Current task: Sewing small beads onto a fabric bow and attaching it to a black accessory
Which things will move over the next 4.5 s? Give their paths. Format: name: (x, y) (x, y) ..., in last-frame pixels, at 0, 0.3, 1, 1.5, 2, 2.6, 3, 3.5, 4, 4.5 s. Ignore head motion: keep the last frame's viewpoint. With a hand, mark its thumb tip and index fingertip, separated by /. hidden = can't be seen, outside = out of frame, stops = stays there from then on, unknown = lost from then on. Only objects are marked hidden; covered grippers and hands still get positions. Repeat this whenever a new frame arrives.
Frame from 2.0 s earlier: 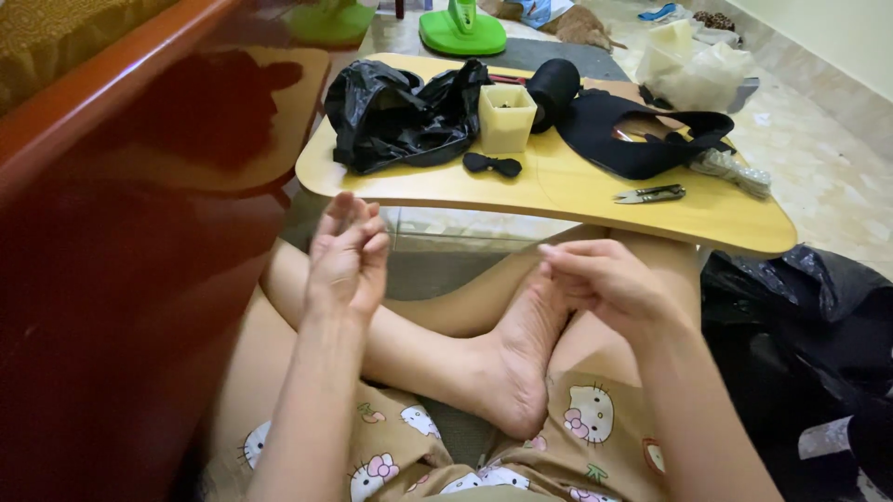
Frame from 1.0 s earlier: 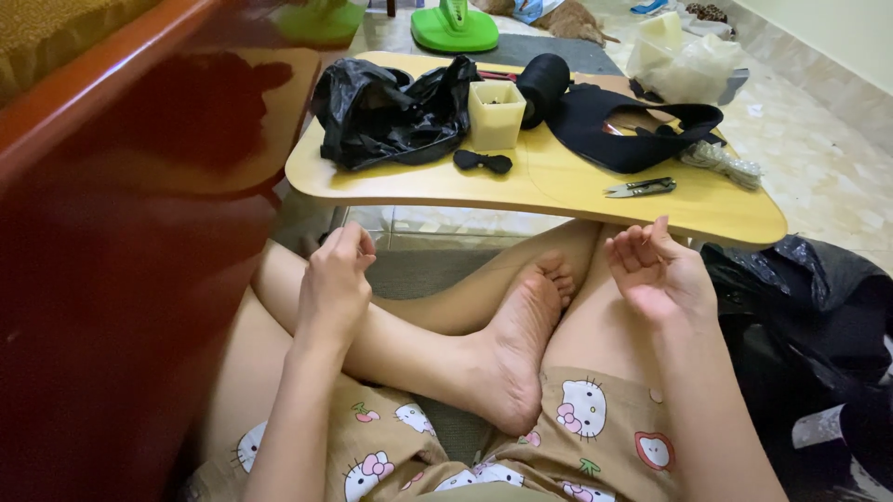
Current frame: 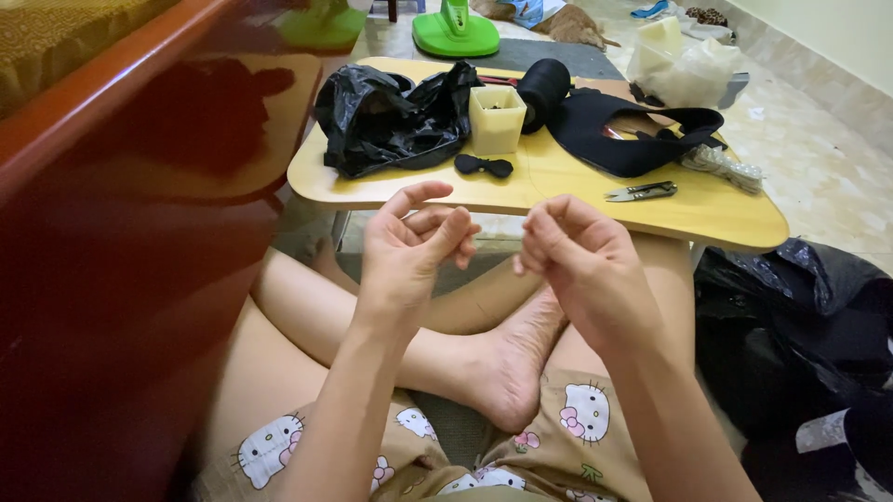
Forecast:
sewing needle with black thread: (483, 215) (495, 226) (511, 246) (486, 238) (519, 246) (526, 256) (488, 236) (520, 248) (494, 240) (528, 240)
left hand: (464, 212)/(446, 188) (488, 222)/(468, 191) (511, 251)/(507, 252) (486, 242)/(487, 237) (509, 259)/(512, 256) (520, 274)/(520, 271) (482, 238)/(484, 237) (510, 261)/(513, 258) (485, 241)/(489, 241) (504, 248)/(504, 243)
right hand: (538, 210)/(528, 220) (506, 230)/(501, 217) (525, 228)/(530, 224) (518, 248)/(522, 253) (521, 245)/(528, 247) (538, 229)/(540, 227) (505, 256)/(505, 261) (524, 232)/(525, 235) (502, 265)/(504, 264) (549, 222)/(547, 230)

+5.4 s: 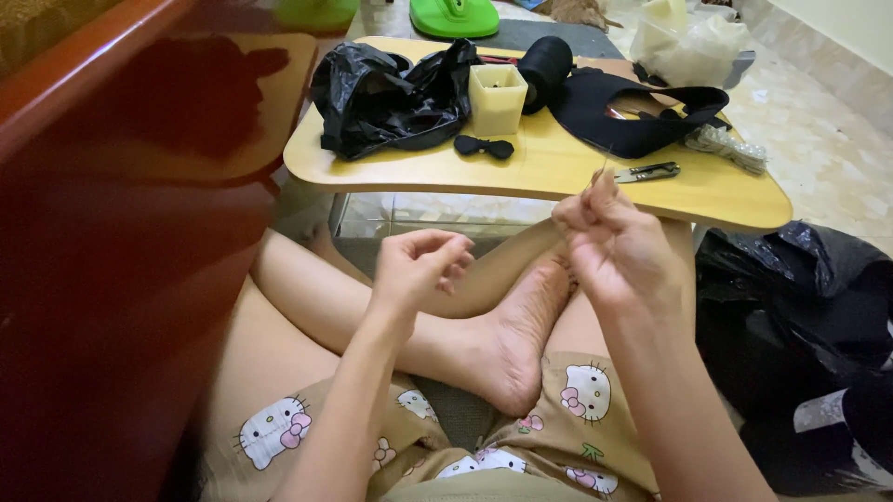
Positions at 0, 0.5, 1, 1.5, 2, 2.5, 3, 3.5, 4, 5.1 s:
sewing needle with black thread: (606, 162) (520, 189) (528, 204) (507, 201) hidden hidden hidden hidden (486, 216) (494, 214)
left hand: (462, 240)/(465, 241) (505, 189)/(507, 175) (530, 211)/(526, 203) (510, 217)/(508, 221) (481, 269)/(474, 272) (366, 299)/(379, 303) (366, 260)/(368, 258) (464, 232)/(462, 230) (478, 216)/(479, 219) (486, 214)/(492, 220)
right hand: (611, 172)/(600, 172) (532, 196)/(530, 199) (525, 207)/(518, 213) (502, 203)/(517, 193) (613, 131)/(622, 135) (791, 123)/(768, 137) (764, 146)/(745, 159) (501, 201)/(502, 198) (498, 223)/(495, 217) (504, 225)/(501, 223)

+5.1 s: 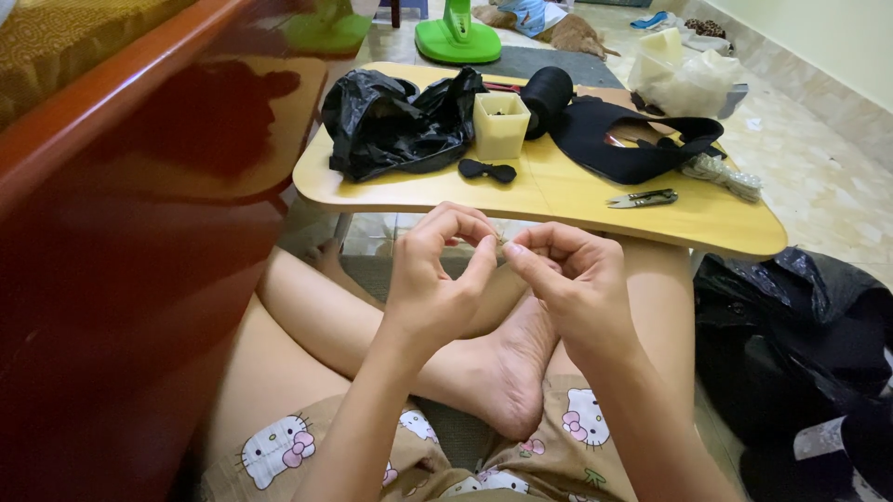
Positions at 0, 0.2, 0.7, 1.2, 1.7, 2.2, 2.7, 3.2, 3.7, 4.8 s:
black fabric bow with pearl: (486, 170) (486, 170) (486, 170) (486, 170) (486, 170) (484, 190) (514, 263) (527, 277) (530, 282) (534, 305)
sewing needle with black thread: (501, 240) (504, 239) (506, 238) (577, 233) (638, 228) (616, 223) (537, 228) (543, 228) (551, 230) (553, 253)
left hand: (493, 240)/(499, 246) (489, 235)/(497, 236) (507, 243)/(504, 228) (399, 233)/(404, 243) (492, 233)/(482, 207) (478, 191)/(488, 175) (520, 240)/(510, 227) (527, 233)/(527, 230) (521, 236)/(526, 235) (536, 262)/(545, 257)
right hand: (510, 250)/(507, 248) (513, 246)/(510, 242) (511, 244)/(503, 243) (644, 206)/(634, 202) (648, 225)/(636, 224) (618, 231)/(605, 230) (547, 232)/(539, 225) (547, 232)/(551, 226) (557, 237)/(556, 230) (557, 246)/(559, 246)

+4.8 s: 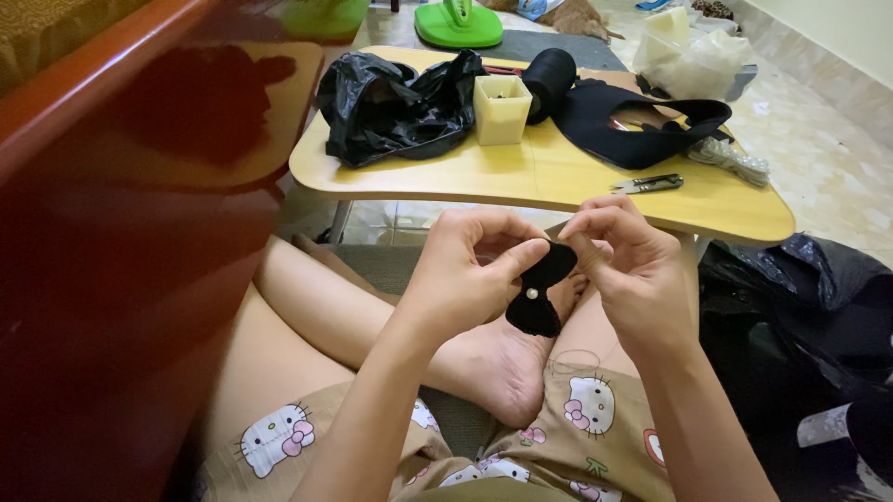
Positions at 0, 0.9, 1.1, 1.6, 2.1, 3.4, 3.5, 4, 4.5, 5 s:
black fabric bow with pearl: (537, 290) (542, 294) (542, 294) (535, 288) (517, 290) (407, 260) (412, 243) (498, 140) stops
cream plastic bead container: (501, 110) (501, 110) (501, 110) (501, 110) (501, 110) (501, 110) (501, 110) (501, 110) (502, 104) (524, 95)
sewing needle with black thread: (557, 238) (549, 234) (550, 231) (535, 229) (524, 234) hidden hidden hidden (572, 99) (570, 112)
left hand: (538, 248)/(548, 242) (539, 247)/(547, 242) (539, 246)/(545, 241) (525, 239)/(532, 236) (508, 245)/(513, 250) (399, 236)/(400, 242) (405, 222)/(405, 232) (495, 137)/(479, 132) (511, 135)/(479, 85) (541, 132)/(498, 73)
right hand: (560, 231)/(562, 231) (552, 241)/(558, 244) (547, 245)/(551, 242) (539, 253)/(538, 232) (522, 251)/(521, 223) (629, 161)/(614, 176) (627, 148)/(616, 168) (649, 76)/(638, 95) (580, 110)/(571, 104) (578, 112)/(576, 108)

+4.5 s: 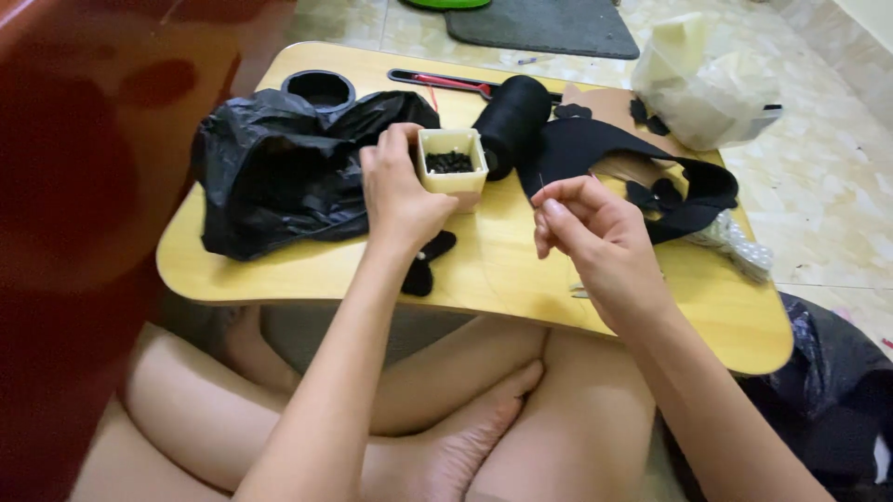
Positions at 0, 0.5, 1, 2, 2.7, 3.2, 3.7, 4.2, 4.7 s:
cream plastic bead container: (452, 167) (456, 221) (455, 259) (464, 262) stops
sewing needle with black thread: (541, 188) (532, 228) (449, 254) (456, 261) stops
left hand: (466, 203)/(422, 135) (487, 254)/(417, 183) (476, 289)/(417, 230) (478, 292)/(432, 232) stops
right hand: (551, 206)/(540, 193) (543, 229)/(541, 221) (470, 269)/(461, 274) (476, 275)/(462, 278) stops

